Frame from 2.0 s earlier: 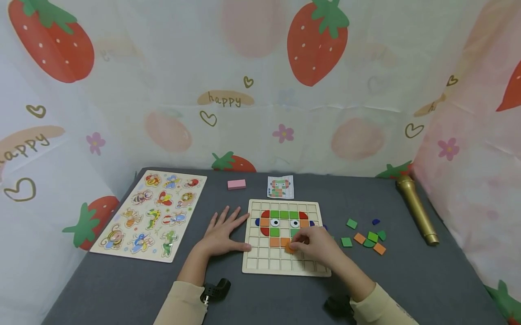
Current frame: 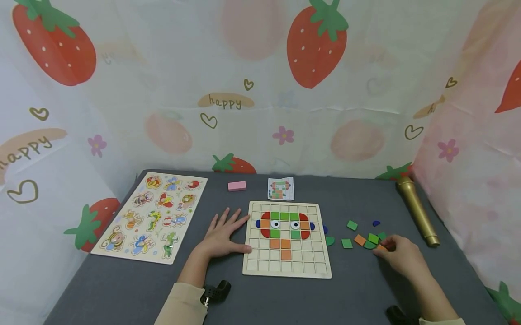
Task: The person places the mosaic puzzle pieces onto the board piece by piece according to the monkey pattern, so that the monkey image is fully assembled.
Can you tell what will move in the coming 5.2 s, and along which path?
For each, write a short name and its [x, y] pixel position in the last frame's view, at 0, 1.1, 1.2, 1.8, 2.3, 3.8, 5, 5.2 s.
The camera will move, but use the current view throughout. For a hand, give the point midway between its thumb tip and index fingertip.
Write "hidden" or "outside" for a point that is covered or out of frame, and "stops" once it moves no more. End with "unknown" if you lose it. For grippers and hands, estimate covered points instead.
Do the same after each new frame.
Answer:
orange square tile: [379, 249] [345, 238] [337, 239] [299, 254] [288, 263] stops
right hand: [365, 242] [335, 238] [328, 238] [294, 251] [283, 255] [298, 243] [340, 220] [342, 221]

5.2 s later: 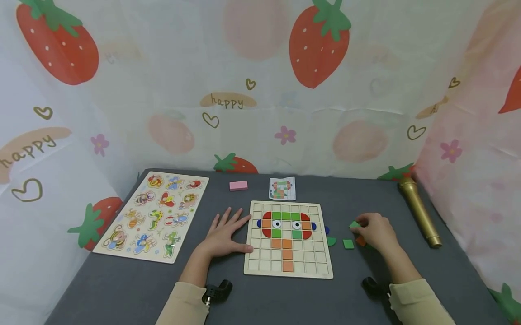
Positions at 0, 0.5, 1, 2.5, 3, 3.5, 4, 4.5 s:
green square tile: [355, 226] [345, 222] [328, 227] [277, 254] stops
right hand: [343, 221] [334, 221] [319, 223] [274, 245] [272, 248] [277, 244] [285, 239] [324, 232]

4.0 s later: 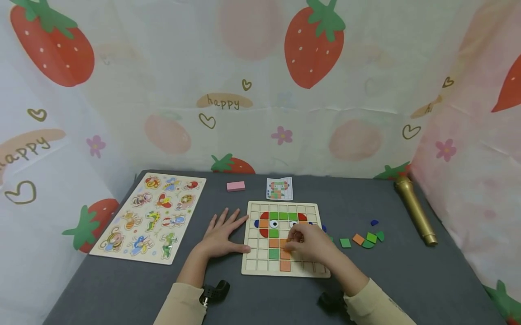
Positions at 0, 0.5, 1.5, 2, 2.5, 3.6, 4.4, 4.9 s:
green square tile: [345, 243] [344, 243] [342, 243] [324, 238] [301, 242] [274, 265] stops
right hand: [282, 239] [321, 231] [332, 239] [318, 235] [296, 238] [269, 257] [271, 257] [287, 250]

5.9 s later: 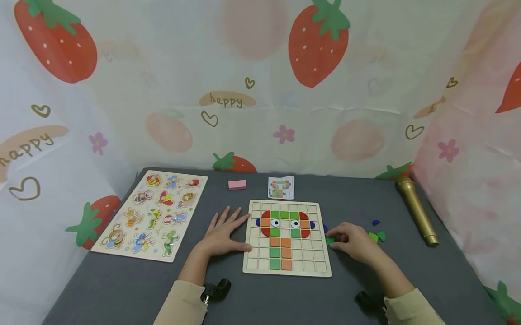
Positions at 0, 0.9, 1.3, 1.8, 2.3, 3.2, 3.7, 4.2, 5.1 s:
green quarter-circle tile: [330, 241] [338, 250] [325, 246] [309, 241] [298, 254] stops
right hand: [321, 235] [324, 245] [329, 234] [303, 235] [292, 244] [300, 240] [329, 232] [351, 228] [355, 231]

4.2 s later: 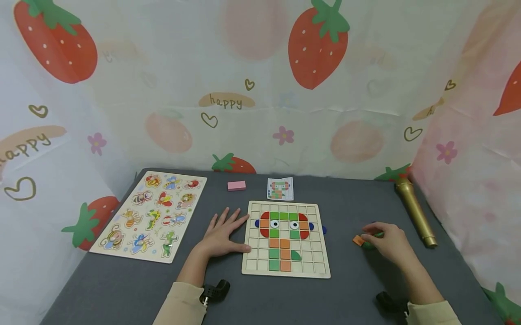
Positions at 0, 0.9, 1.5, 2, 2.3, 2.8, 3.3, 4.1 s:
lime green square tile: hidden [371, 237] [342, 224] [312, 231] [288, 244] [266, 251] stops
right hand: [350, 229] [354, 232] [332, 224] [306, 229] [283, 238] [262, 243] [261, 245] [319, 233]

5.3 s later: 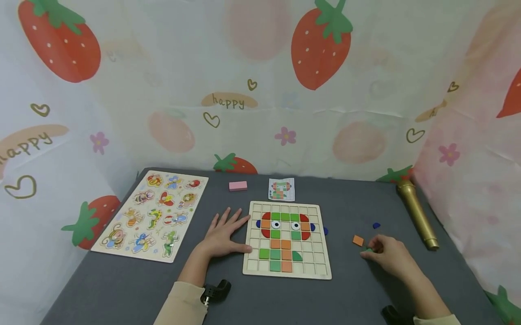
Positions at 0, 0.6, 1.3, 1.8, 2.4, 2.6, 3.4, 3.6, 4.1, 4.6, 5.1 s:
green quarter-circle tile: [368, 250] [357, 241] [320, 230] [287, 236] [263, 239] [265, 242] stops
right hand: [355, 246] [339, 238] [309, 227] [282, 234] [262, 232] [262, 234] [274, 229] [287, 229] [323, 231] [348, 233] [348, 238]

